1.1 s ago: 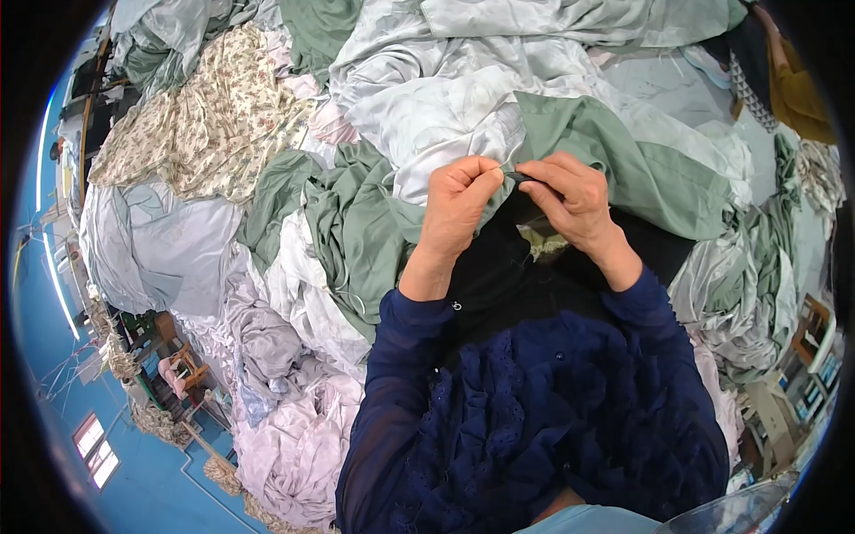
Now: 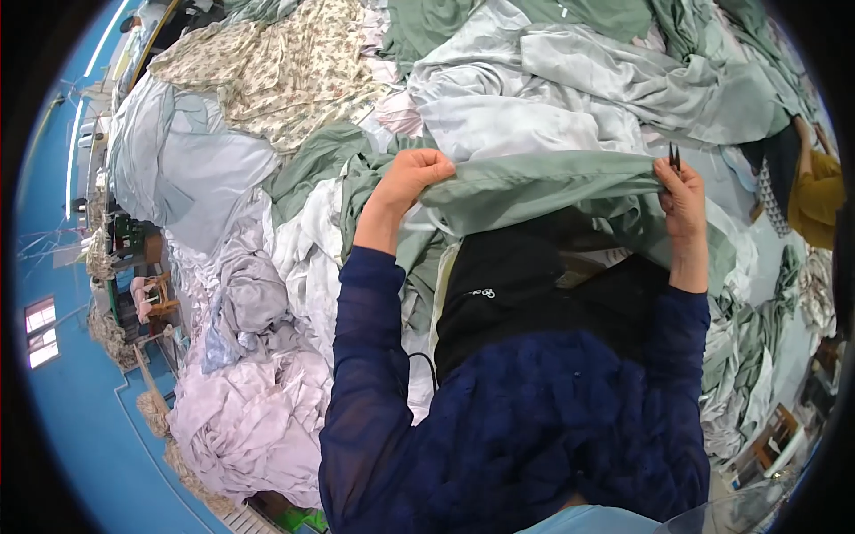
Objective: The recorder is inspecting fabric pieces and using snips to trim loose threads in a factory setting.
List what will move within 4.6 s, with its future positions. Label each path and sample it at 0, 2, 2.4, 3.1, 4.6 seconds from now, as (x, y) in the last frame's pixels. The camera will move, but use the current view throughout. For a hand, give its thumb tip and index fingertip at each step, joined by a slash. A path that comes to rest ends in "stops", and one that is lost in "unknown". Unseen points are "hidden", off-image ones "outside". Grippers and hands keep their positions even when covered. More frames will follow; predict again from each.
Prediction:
green and white duvet cover: (548, 180) (724, 108) (648, 106) (602, 237) (665, 247)
black thread snips: (675, 159) hidden hidden hidden (773, 360)
left hand: (453, 167)/(450, 172) outside (103, 93)/(112, 77) (372, 177)/(365, 180) (575, 245)/(592, 246)

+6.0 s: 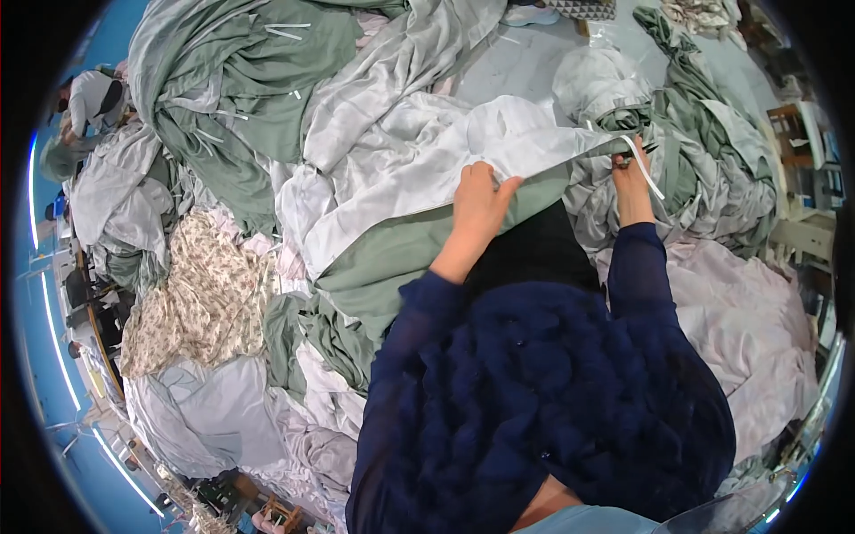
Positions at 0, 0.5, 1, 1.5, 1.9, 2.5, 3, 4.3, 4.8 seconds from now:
green and white duvet cover: (434, 194) (446, 193) (437, 222) (408, 237) (416, 240) (398, 232) (398, 244) (408, 234) (409, 233)
black thread snips: (633, 155) (641, 161) (666, 132) (675, 142) (649, 118) (584, 71) (548, 143) (401, 187) (385, 120)
left hand: (508, 181)/(490, 174) (455, 231)/(451, 236) (477, 262)/(467, 256) (326, 268)/(321, 261) (331, 275)/(336, 280) (464, 251)/(446, 221) (388, 249)/(379, 244) (349, 223)/(347, 219) (381, 241)/(371, 235)
right hand: (637, 136)/(630, 136) (642, 146)/(635, 147) (670, 110)/(664, 104) (656, 108)/(647, 104) (670, 85)/(662, 84) (569, 75)/(561, 79) (535, 145)/(528, 134) (388, 197)/(382, 189) (372, 140)/(377, 142)

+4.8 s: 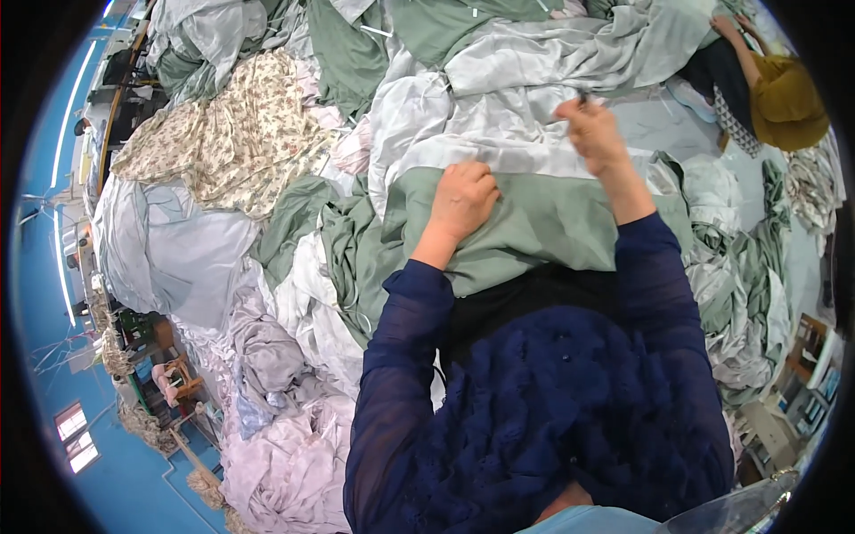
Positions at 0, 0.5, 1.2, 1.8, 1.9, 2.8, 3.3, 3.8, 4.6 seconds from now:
green and white duvet cover: (528, 207) (539, 211) (531, 212) (485, 211) (485, 211) (515, 200) (563, 187) (564, 195) (351, 248)
black thread snips: (583, 101) (728, 150) (541, 172) (612, 224) (609, 235) hidden hidden hidden hidden
left hand: (497, 196)/(495, 184) (506, 182)/(500, 166) (517, 183)/(520, 183) (605, 274)/(625, 191) (608, 272)/(625, 233) (608, 297)/(596, 311) (551, 271)/(553, 246) (602, 180)/(644, 186) (399, 465)/(380, 408)
right hand: (559, 107)/(560, 112) (709, 155)/(702, 155) (533, 176)/(539, 179) (593, 227)/(594, 230) (592, 247)/(591, 253) (574, 200)/(569, 185) (655, 268)/(657, 259) (648, 197)/(656, 175) (576, 163)/(604, 126)

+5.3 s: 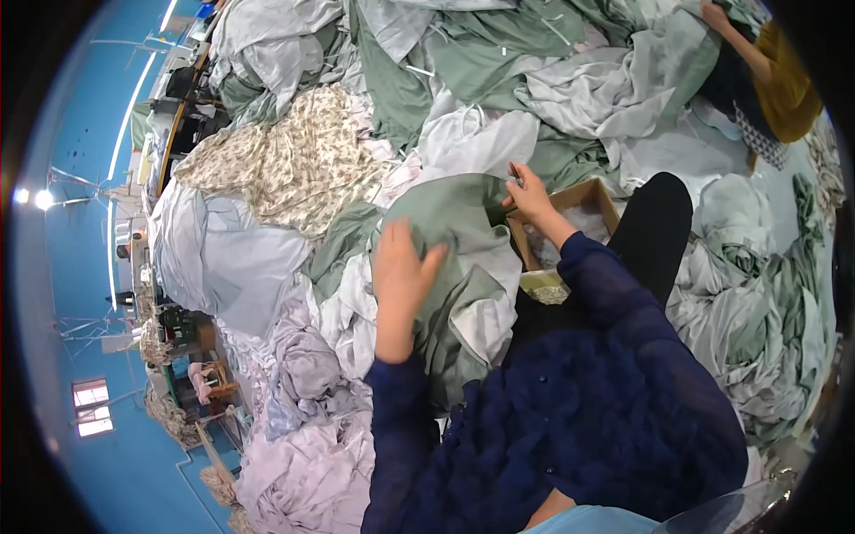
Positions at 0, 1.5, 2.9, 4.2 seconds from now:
green and white duvet cover: (454, 254) (406, 264) (425, 287) (323, 245)
black thread snips: (517, 176) (506, 169) (505, 159) hidden
left hand: (437, 251)/(411, 226) (261, 304)/(268, 306) (296, 413)/(300, 408) (188, 272)/(190, 257)
right hand: (507, 186)/(509, 166) (487, 184)/(485, 173) (495, 167)/(494, 163) (588, 193)/(584, 187)

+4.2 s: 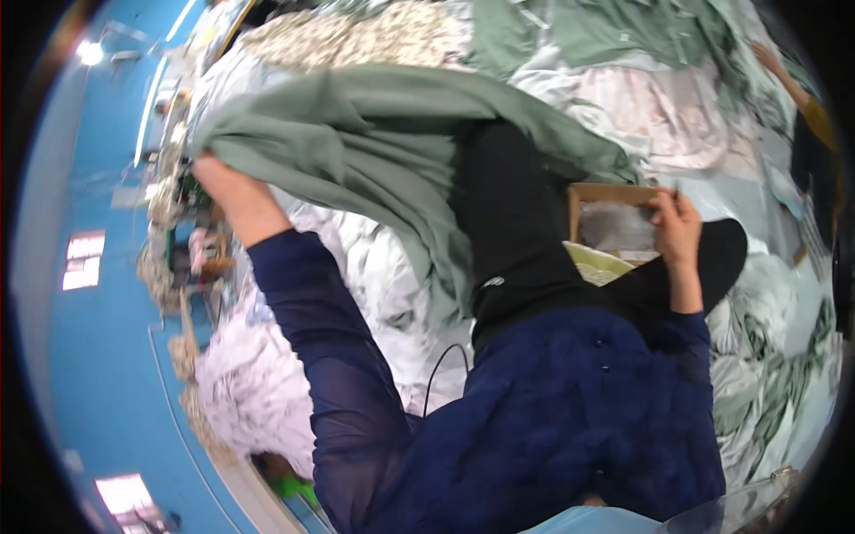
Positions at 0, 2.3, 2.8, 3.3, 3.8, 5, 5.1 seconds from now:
green and white duvet cover: (374, 147) (400, 203) (400, 203) (400, 203) (400, 203) hidden hidden
black thread snips: hidden (676, 289) (674, 219) (699, 187) (656, 151) (655, 127) (654, 126)
open cardboard box: (615, 224) (615, 224) (615, 224) (611, 238) (613, 181) (669, 187) (669, 187)
left hand: (228, 124)/(235, 110) (488, 263)/(493, 263) (490, 161)/(488, 156) (569, 224)/(561, 227) (549, 155)/(548, 162) (578, 287)/(577, 285) (581, 285)/(580, 282)
right hand: (660, 194)/(657, 188) (675, 287)/(664, 288) (665, 213)/(659, 211) (693, 181)/(691, 178) (655, 156)/(656, 153) (654, 131)/(655, 132) (653, 131)/(653, 131)

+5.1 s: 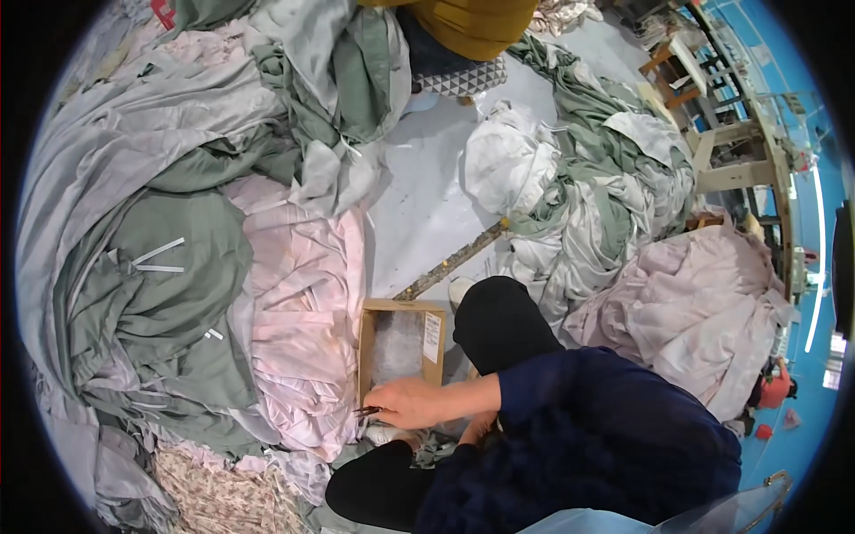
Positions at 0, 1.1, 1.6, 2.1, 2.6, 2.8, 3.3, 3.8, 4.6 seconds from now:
black thread snips: (369, 411) (547, 220) (518, 203) (546, 203) hidden hidden hidden hidden hidden
green and white duvet cover: (512, 164) (512, 164) (512, 159) (536, 157) (649, 256) (645, 310) (625, 345) (649, 363) (509, 433)
left hand: (481, 410)/(476, 403) (509, 338)/(498, 329) (515, 331)/(506, 318) (510, 331)/(503, 320) (446, 361)/(454, 352) (411, 399)/(427, 396) (440, 468)/(462, 470) (477, 529)/outside (619, 526)/outside
right hand: (378, 418)/(375, 412) (538, 214)/(531, 214) (513, 196)/(511, 197) (536, 198)/(536, 204) (599, 374)/(591, 376) (576, 474)/(574, 468) (532, 520)/(533, 514) outside (547, 275)/(538, 268)

